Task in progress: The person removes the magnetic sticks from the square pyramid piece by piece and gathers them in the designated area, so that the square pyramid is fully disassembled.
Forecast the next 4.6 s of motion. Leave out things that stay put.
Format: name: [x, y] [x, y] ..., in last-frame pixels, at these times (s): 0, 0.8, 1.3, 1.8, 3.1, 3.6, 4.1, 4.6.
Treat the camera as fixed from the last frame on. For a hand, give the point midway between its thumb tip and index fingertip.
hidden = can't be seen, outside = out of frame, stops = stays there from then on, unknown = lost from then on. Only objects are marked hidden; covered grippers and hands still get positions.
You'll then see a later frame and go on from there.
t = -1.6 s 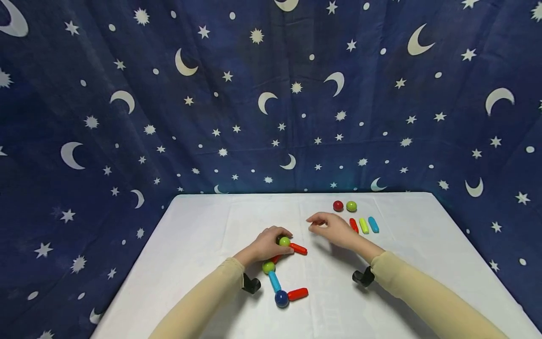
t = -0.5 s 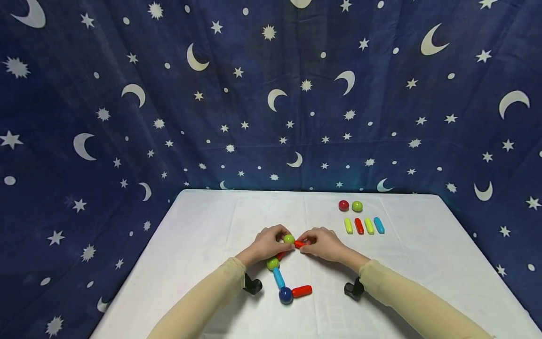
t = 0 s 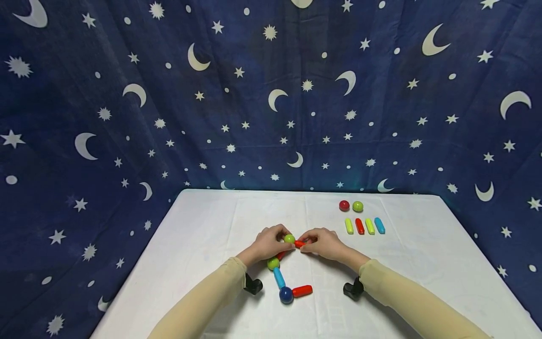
red magnetic stick: [302, 245] [301, 245] [305, 236] [338, 217] [391, 224] stops
right hand: [301, 248] [302, 247] [305, 239] [341, 214] [395, 222] stops

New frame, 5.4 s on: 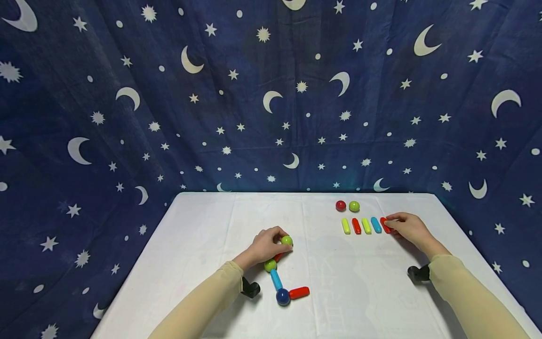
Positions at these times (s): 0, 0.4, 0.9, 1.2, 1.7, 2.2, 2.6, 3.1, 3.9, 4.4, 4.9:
green magnetic ball: [286, 241] [286, 241] [300, 243] [305, 247] stops
red magnetic stick: [279, 256] [279, 256] [292, 242] [295, 246] stops
green magnetic ball: [270, 266] [270, 266] [273, 257] [275, 253] [278, 245] stops
light blue magnetic stick: [276, 280] [276, 280] [271, 268] [268, 266] stops
dark blue magnetic ball: [283, 297] [283, 297] [266, 281] [262, 276] [262, 275] stops
red magnetic stick: [299, 293] [299, 293] [281, 289] [275, 287] stops
left hand: [292, 244] [292, 244] [301, 245] [303, 248] [295, 249] stops
right hand: [391, 223] [394, 218] [367, 206] [323, 234] [307, 247] stops

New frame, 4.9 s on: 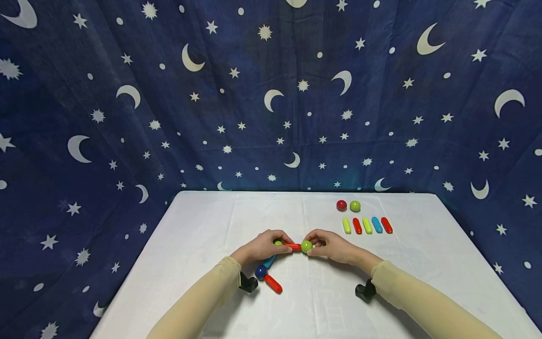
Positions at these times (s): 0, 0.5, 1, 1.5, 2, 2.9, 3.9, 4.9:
green magnetic ball: [307, 247] [307, 246] [307, 246] [309, 245] [331, 219] [371, 205] stops
right hand: [308, 249] [308, 249] [308, 248] [310, 248] [334, 221] [375, 205] [374, 207] [378, 202]

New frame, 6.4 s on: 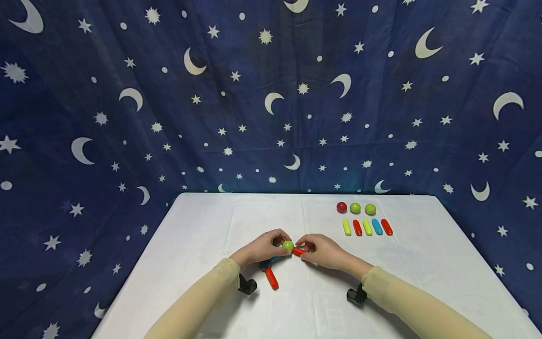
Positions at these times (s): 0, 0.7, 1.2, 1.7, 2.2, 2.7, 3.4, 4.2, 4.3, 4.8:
red magnetic stick: [299, 251] [299, 252] [301, 252] [319, 239] [383, 215] [401, 224] stops
green magnetic ball: [288, 246] [288, 246] [288, 247] [289, 247] [289, 247] [289, 247] [289, 248] [290, 249] [295, 251] [306, 253]
light blue magnetic stick: [274, 260] [274, 259] [274, 260] [274, 260] [275, 259] [275, 260] [275, 260] [281, 253] [283, 254] [292, 253]
dark blue magnetic ball: [265, 266] [265, 265] [266, 264] [265, 264] [265, 265] [265, 264] [265, 265] [274, 255] [275, 254] [280, 248]
right hand: [300, 254] [300, 255] [302, 254] [320, 238] [384, 212] [407, 223] [406, 227] [391, 208] [372, 213] [309, 254]

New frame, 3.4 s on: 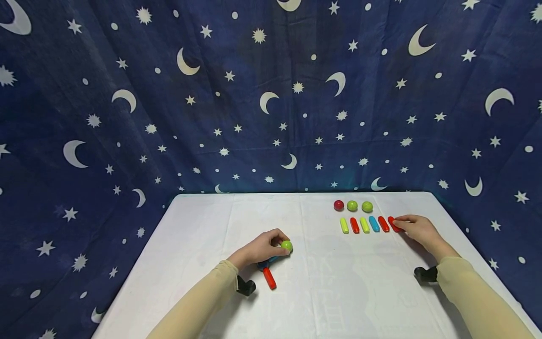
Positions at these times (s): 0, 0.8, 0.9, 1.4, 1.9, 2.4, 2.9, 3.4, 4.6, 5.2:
green magnetic ball: [286, 247] [288, 248] [292, 250] [304, 252] [304, 250] [306, 247] [311, 242] [348, 211] [381, 202] [381, 207]
light blue magnetic stick: [273, 260] [279, 253] [280, 253] [290, 252] stops
dark blue magnetic ball: [263, 265] [271, 255] [272, 253] [278, 247] stops
right hand: [402, 223] [387, 206] [368, 211] [307, 253] [305, 253] [307, 250] [312, 244] [351, 213] [386, 203] [385, 206]

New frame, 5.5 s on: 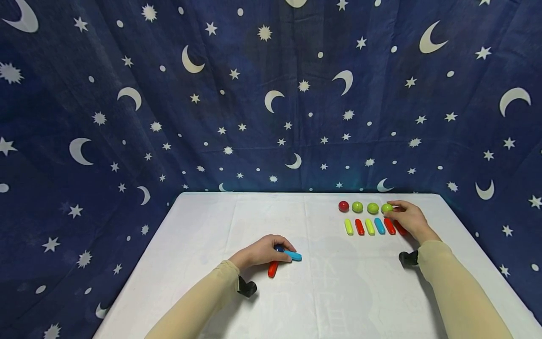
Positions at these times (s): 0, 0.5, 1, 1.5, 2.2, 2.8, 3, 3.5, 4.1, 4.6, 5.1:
light blue magnetic stick: [292, 255] [293, 255] [293, 255] [293, 256] [304, 253] [306, 254] [308, 250] [347, 228] [412, 217] [411, 225] [411, 226]
dark blue magnetic ball: [279, 249] [279, 249] [278, 248] [278, 250] [295, 245] stops
red magnetic stick: [273, 269] [272, 269] [272, 270] [272, 269] [283, 260] stops
left hand: [295, 259] [295, 259] [294, 255] [283, 252] [299, 247] stops
right hand: [392, 208] [393, 209] [403, 201] [353, 212] [307, 257] [307, 256] [308, 251] [350, 224] [416, 213] [415, 223] [416, 225]

